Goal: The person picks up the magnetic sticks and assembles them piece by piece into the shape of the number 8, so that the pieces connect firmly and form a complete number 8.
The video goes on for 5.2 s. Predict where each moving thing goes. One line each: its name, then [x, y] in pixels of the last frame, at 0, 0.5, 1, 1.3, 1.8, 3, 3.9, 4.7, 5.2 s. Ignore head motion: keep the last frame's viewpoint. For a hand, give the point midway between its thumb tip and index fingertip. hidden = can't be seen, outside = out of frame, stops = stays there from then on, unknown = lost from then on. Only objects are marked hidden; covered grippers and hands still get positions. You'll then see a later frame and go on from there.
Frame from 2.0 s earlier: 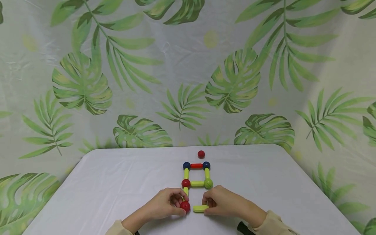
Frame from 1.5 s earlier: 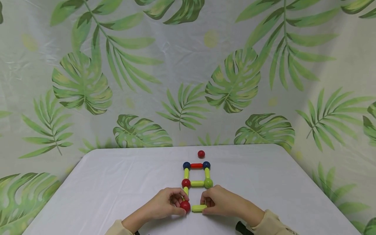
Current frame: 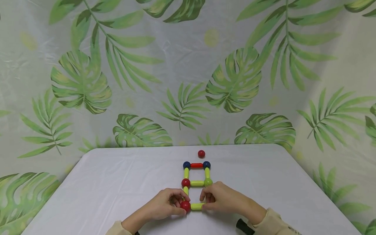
red magnetic ball: [201, 154] [201, 154] [201, 154] [201, 154] [201, 154] [202, 155] [213, 156] [215, 166] [214, 180]
right hand: [204, 204] [208, 179] [207, 156] [206, 152] [203, 152] [203, 155] [213, 156] [216, 167] [215, 180]

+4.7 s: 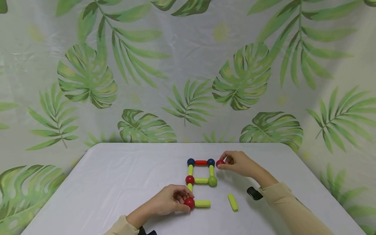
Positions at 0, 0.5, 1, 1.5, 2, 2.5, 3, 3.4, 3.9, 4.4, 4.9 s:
red magnetic ball: [220, 164] [219, 178] [218, 192] [216, 204] stops
left hand: [194, 202] [194, 202] [194, 202] [194, 202] [194, 202] [195, 195] [194, 184] stops
right hand: [221, 165] [220, 177] [219, 192] [218, 203] [218, 205] [218, 205] [218, 202] [224, 196] [229, 193] [231, 198] [232, 195]

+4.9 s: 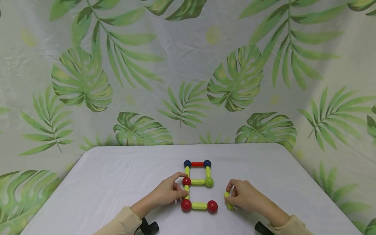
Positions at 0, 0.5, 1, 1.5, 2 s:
yellow-green magnetic stick: [229, 200] [223, 192] [213, 192] [211, 193] hidden
right hand: [228, 196] [223, 188] [215, 188] [213, 189] unknown

